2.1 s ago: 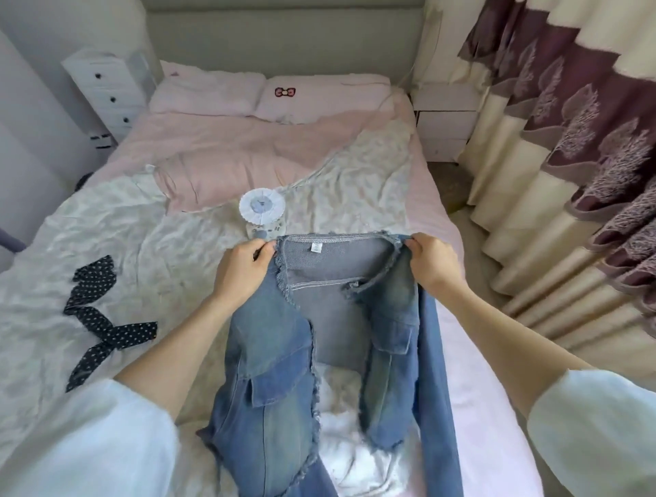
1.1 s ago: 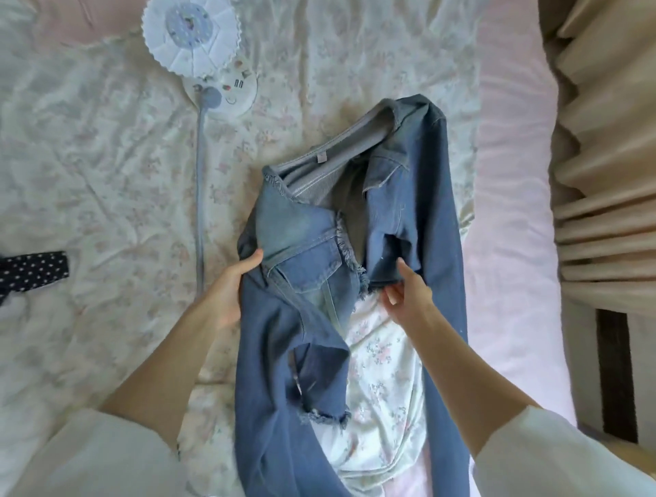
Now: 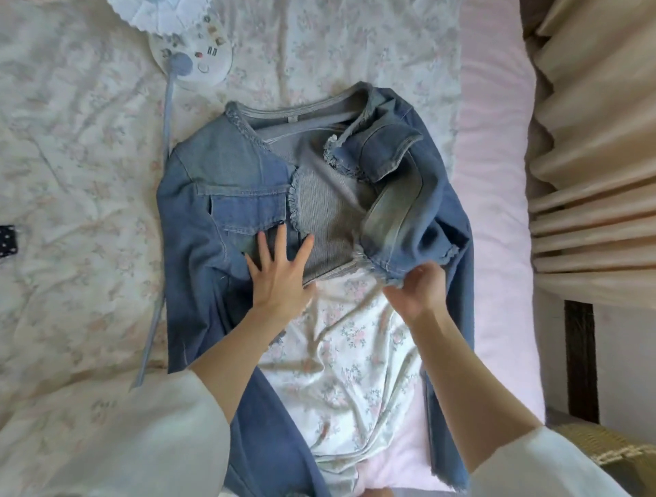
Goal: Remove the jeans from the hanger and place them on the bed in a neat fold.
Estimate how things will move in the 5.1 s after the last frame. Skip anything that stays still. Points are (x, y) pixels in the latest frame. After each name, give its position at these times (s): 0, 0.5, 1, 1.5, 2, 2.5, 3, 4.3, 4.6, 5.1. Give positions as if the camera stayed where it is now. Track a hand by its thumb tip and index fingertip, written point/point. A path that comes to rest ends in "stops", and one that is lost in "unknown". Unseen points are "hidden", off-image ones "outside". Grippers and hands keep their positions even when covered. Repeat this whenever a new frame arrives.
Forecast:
blue denim jacket: (313, 205) (321, 219) (329, 234) (340, 217) (323, 224) (329, 224) (322, 225) (374, 214) (374, 203) (350, 213)
left hand: (312, 282)/(309, 237) (298, 303)/(303, 293) (349, 213)/(345, 213) (325, 118)/(331, 107) (332, 169)/(321, 173) (317, 187)/(307, 187) (387, 306)/(391, 257) (512, 131)/(502, 147) (484, 138)/(480, 146) (337, 106)/(368, 142)
right hand: (400, 252)/(404, 244) (415, 276)/(420, 269) (450, 282)/(468, 247) (467, 296)/(468, 251) (436, 324)/(443, 269) (436, 305)/(428, 273) (466, 305)/(487, 295) (572, 233)/(564, 231) (609, 202)/(617, 206) (445, 264)/(433, 243)

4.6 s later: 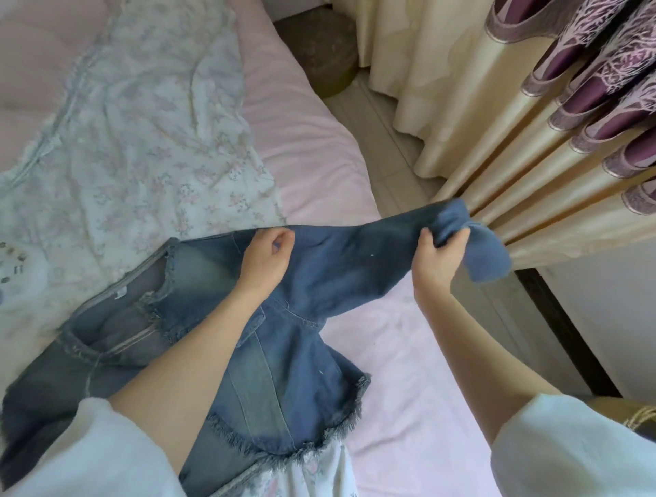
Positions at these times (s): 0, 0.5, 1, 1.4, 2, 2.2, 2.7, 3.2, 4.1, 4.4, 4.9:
blue denim jacket: (205, 354) (195, 369) (181, 384) (178, 382) (195, 359) (189, 361) (186, 362) (182, 368) (174, 380) (163, 389) (174, 381)
left hand: (287, 231)/(294, 235) (116, 291)/(187, 288) (116, 388)/(114, 367) (173, 351)/(153, 321) (260, 239)/(254, 262) (240, 270)/(232, 279) (257, 278)/(255, 276) (232, 265)/(237, 266) (238, 363)/(232, 330) (175, 301)/(180, 308) (162, 339)/(161, 345)
right hand: (428, 229)/(440, 226) (325, 356)/(305, 339) (333, 328)/(332, 303) (335, 318)/(335, 326) (347, 316)/(335, 317) (330, 331)/(321, 327) (335, 327)/(325, 346) (320, 322)/(304, 327) (301, 359)/(290, 354) (294, 366)/(290, 351) (273, 426)/(262, 445)

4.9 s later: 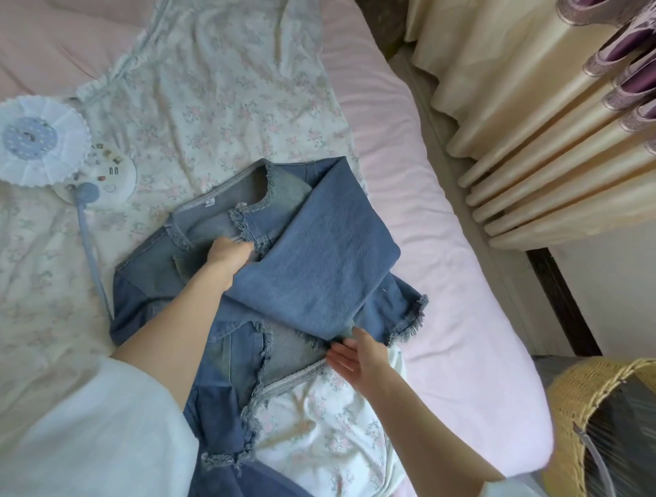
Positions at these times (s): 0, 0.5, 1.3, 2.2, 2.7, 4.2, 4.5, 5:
blue denim jacket: (261, 282) (262, 279) (255, 287) (244, 289) (254, 285) (264, 266) (263, 266) (260, 271)
left hand: (250, 246)/(248, 252) (237, 227)/(230, 234) (241, 259)/(222, 262) (166, 230)/(144, 230) (182, 309)/(173, 313) (328, 158)/(322, 165) (334, 187)/(335, 171) (346, 228)/(342, 204)
right hand: (346, 328)/(334, 343) (331, 326)/(330, 336) (321, 322)/(315, 328) (251, 292)/(228, 316) (331, 271)/(327, 276) (391, 222)/(394, 234) (384, 230)/(385, 241) (395, 295)/(406, 311)

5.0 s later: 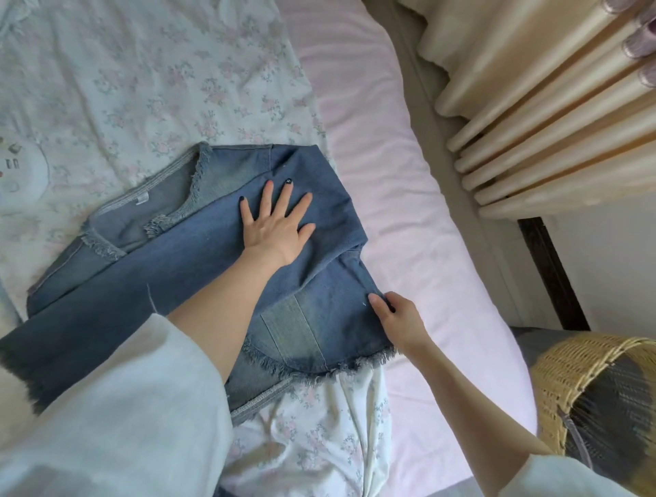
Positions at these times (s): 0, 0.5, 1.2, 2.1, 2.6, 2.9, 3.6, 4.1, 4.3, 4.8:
blue denim jacket: (210, 279) (209, 289) (206, 308) (207, 309) (198, 307) (216, 299) (189, 300) (196, 310) (203, 311) (193, 332)
left hand: (312, 220)/(307, 190) (293, 285)/(291, 255) (131, 415)/(82, 419) (75, 453)/(91, 415) (58, 305)/(53, 287) (93, 264)/(93, 257) (60, 294)/(41, 280) (102, 408)/(78, 413) (104, 409)/(83, 417) outside
right hand: (371, 296)/(383, 315) (407, 320)/(410, 298) (205, 393)/(218, 397) (236, 389)/(250, 376) (152, 262)/(152, 245) (125, 247)/(138, 243) (151, 263)/(149, 247) (228, 371)/(237, 372) (242, 367)/(253, 361) outside

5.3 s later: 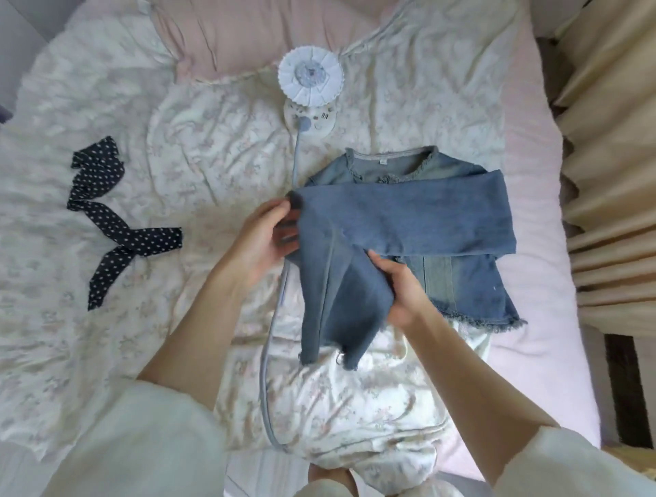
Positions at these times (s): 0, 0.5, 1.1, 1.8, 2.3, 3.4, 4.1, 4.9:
blue denim jacket: (395, 238) (398, 237) (397, 227) (390, 225) (390, 228) (388, 223) (384, 220) (390, 225)
left hand: (289, 205)/(296, 203) (315, 238)/(305, 210) (322, 177)/(322, 182) (282, 193)/(298, 210) (285, 194)/(282, 192) (286, 171)/(288, 175) (279, 190)/(281, 190) (299, 156)/(298, 166)
right hand: (365, 256)/(351, 255) (412, 279)/(430, 270) (484, 212)/(464, 211) (429, 232)/(424, 218) (400, 236)/(399, 258) (316, 174)/(315, 163) (330, 185)/(332, 194) (386, 249)/(388, 229)

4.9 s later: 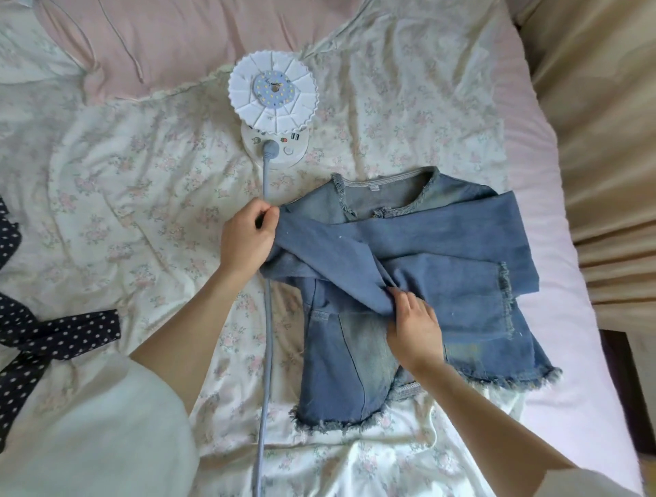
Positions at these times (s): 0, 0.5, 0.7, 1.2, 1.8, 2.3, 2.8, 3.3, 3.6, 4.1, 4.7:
blue denim jacket: (400, 287) (402, 284) (401, 287) (403, 284) (400, 287) (410, 290) (410, 287) (419, 286) (411, 289) (424, 285) (410, 286)
left hand: (271, 206)/(271, 220) (334, 211)/(324, 202) (356, 229)/(348, 208) (357, 262)/(350, 206) (381, 247)/(369, 250) (390, 210)/(378, 218) (394, 238)/(407, 225) (449, 212)/(445, 218) (440, 212)/(428, 208) (508, 185)/(519, 159) (389, 271)/(375, 267)
right hand: (395, 312)/(393, 283) (451, 215)/(461, 192) (445, 253)/(439, 276) (497, 212)/(502, 202) (421, 256)/(415, 259) (453, 276)/(445, 275) (524, 227)/(519, 221) (545, 275)/(560, 266) (550, 264)/(539, 267) (541, 243)/(540, 236) (448, 269)/(442, 275)

